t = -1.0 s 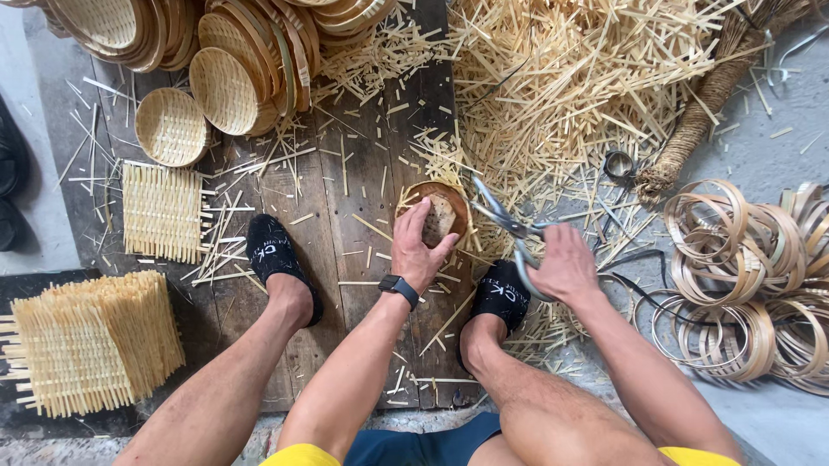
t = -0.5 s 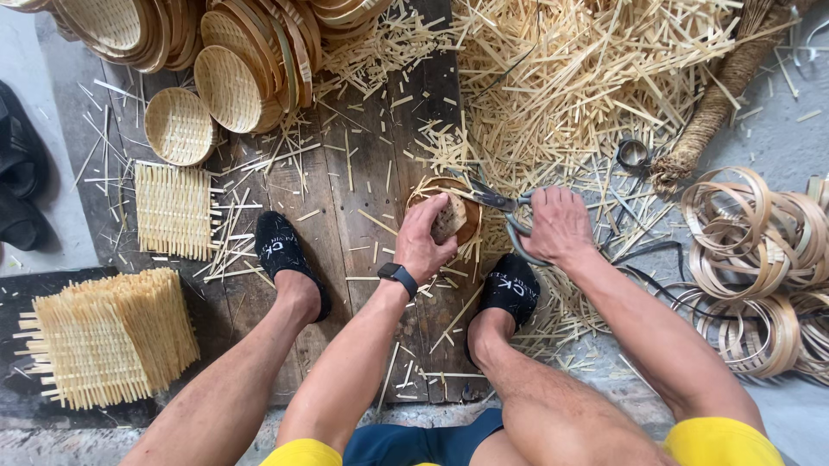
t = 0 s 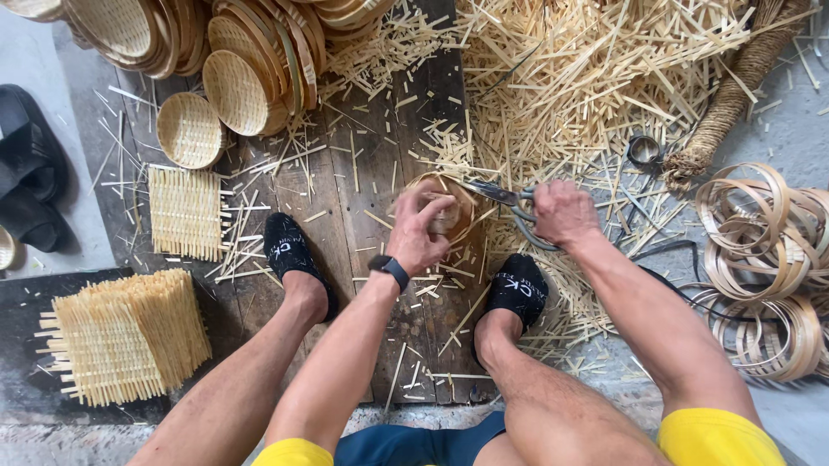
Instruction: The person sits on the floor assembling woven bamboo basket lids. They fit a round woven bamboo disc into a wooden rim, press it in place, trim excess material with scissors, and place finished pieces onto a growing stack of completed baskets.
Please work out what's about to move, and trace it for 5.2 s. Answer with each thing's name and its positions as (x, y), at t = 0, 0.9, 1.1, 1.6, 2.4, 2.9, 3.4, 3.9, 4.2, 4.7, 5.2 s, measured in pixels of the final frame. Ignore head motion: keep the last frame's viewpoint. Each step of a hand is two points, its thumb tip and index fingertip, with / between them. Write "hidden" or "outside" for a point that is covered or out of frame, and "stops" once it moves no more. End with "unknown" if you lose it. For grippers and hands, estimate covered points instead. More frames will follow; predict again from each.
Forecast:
large metal scissors: (513, 201) (504, 197) (507, 198) (503, 196) (505, 200) (505, 197) (495, 199) (556, 176) stops
round wooden press with knob: (442, 211) (442, 215) (439, 213) (428, 209) (434, 216) (436, 215) (439, 220) (438, 224) (454, 239) (450, 229) (444, 223)
small round woven bamboo basket: (439, 207) (441, 212) (440, 211) (431, 207) (435, 214) (437, 214) (439, 218) (439, 222) (454, 230) (450, 229) (444, 212)
left hand: (447, 240)/(449, 201) (451, 245)/(457, 209) (457, 234)/(426, 192) (443, 226)/(413, 191) (454, 235)/(411, 200) (454, 242)/(434, 189) (452, 249)/(456, 198) (424, 195)/(407, 183) (446, 208)/(448, 197) (423, 232)/(430, 229) (428, 231)/(431, 221)
right hand: (540, 199)/(546, 196) (536, 200)/(544, 193) (522, 213)/(543, 193) (506, 211)/(536, 186) (521, 208)/(538, 196) (520, 214)/(542, 190) (514, 216)/(534, 189) (551, 207)/(586, 174) (475, 221)/(478, 214) (471, 233)/(472, 236) (481, 218)/(472, 235)

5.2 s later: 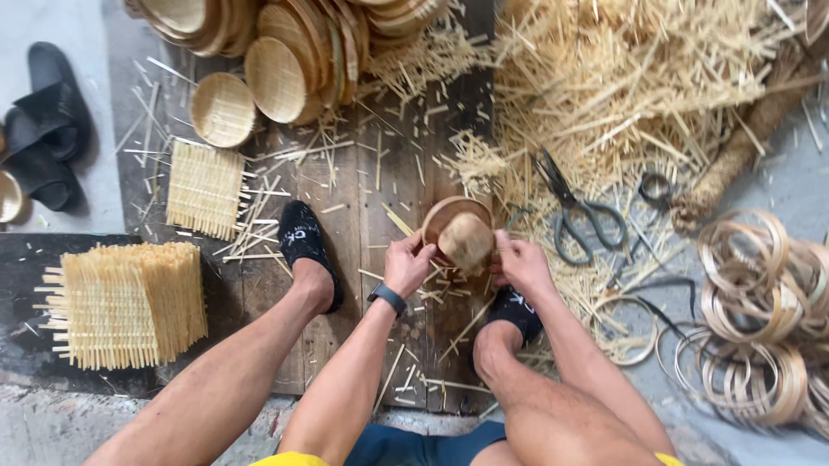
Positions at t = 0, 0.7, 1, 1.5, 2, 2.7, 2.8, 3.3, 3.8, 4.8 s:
round wooden press with knob: (461, 234) (481, 249) (502, 250) (455, 226) (436, 219) (433, 219) (433, 219) (433, 219) (433, 219) hidden
small round woven bamboo basket: (457, 225) (417, 228) outside hidden hidden hidden hidden hidden hidden hidden
square woven bamboo mat: (205, 189) (205, 189) (205, 189) (205, 189) (205, 189) (176, 143) (207, 150) (257, 175) (320, 196) (444, 236)
left hand: (440, 242)/(443, 233) (416, 178)/(410, 209) outside (445, 196)/(451, 215) (272, 192)/(238, 168) (183, 173)/(189, 174) (203, 183)/(208, 184) (244, 211)/(249, 200) (194, 163)/(190, 147) (414, 234)/(406, 228)
right hand: (493, 235)/(482, 251) (509, 233)/(499, 246) (528, 234)/(515, 249) (506, 219)/(477, 221) (478, 228)/(473, 218) (493, 238)/(487, 242) (494, 235)/(486, 239) (487, 232)/(480, 235) (495, 226)/(486, 229) (473, 235)/(482, 225)

